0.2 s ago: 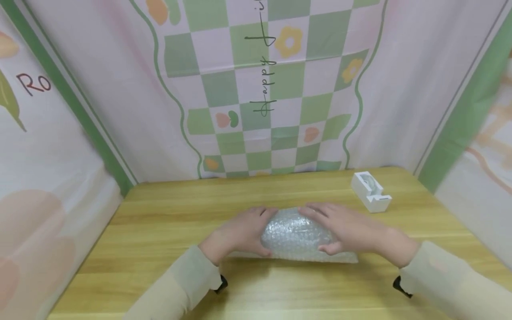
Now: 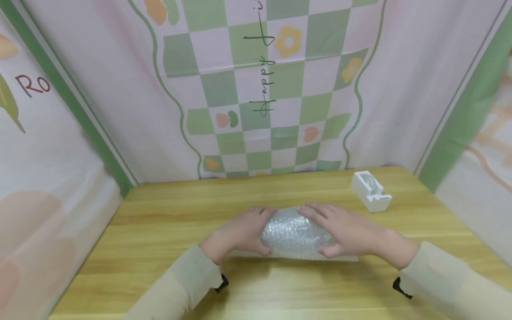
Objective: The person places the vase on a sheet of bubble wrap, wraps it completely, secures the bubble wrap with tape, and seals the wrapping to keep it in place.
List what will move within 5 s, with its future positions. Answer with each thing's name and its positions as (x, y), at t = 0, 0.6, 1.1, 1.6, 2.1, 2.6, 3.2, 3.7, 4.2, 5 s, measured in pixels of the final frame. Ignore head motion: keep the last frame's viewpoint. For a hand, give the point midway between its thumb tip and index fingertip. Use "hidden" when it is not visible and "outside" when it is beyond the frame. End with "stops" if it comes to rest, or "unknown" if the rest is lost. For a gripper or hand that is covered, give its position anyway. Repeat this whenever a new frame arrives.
right hand: (317, 229) (317, 229) (318, 230) (317, 228) (317, 227) (319, 223) (321, 221) (320, 218) (318, 220) (319, 223)

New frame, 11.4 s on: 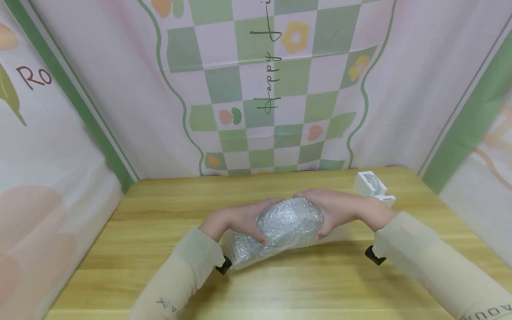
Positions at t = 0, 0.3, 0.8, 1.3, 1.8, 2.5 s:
left hand: (286, 220) (286, 223) (287, 227) (287, 229) (289, 232) (289, 234)
right hand: (316, 219) (317, 220) (316, 223) (316, 219) (319, 216) (331, 210)

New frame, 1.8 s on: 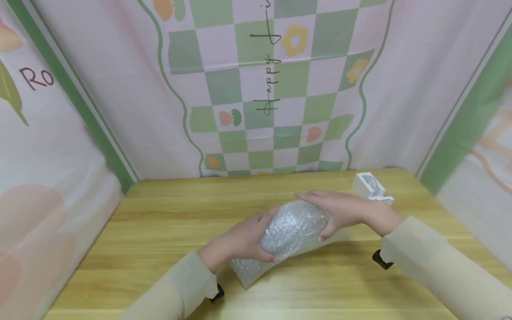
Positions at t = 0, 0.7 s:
right hand: (318, 217) (330, 210)

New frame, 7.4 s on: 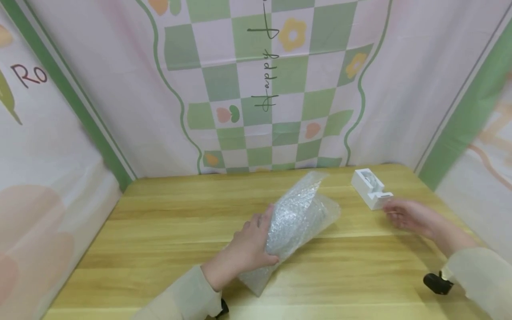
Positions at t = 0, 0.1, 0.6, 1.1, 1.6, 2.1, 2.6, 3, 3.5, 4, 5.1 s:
piece of clear tape: (382, 205) (380, 207) (361, 209) (333, 213) (305, 223) (293, 227) stops
right hand: (395, 206) (393, 208) (376, 213) (355, 224) (325, 233) (311, 236) (309, 236) (309, 236) (311, 235) (311, 235) (306, 230)

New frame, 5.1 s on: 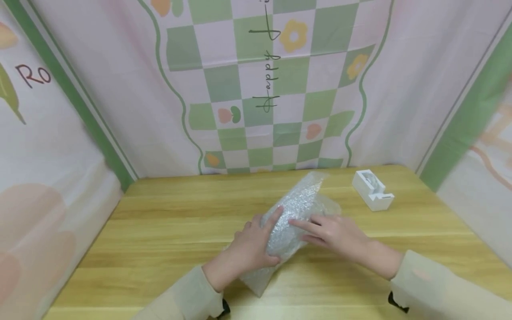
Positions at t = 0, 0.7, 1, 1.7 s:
right hand: (306, 230) (316, 226) (317, 223) (314, 216)

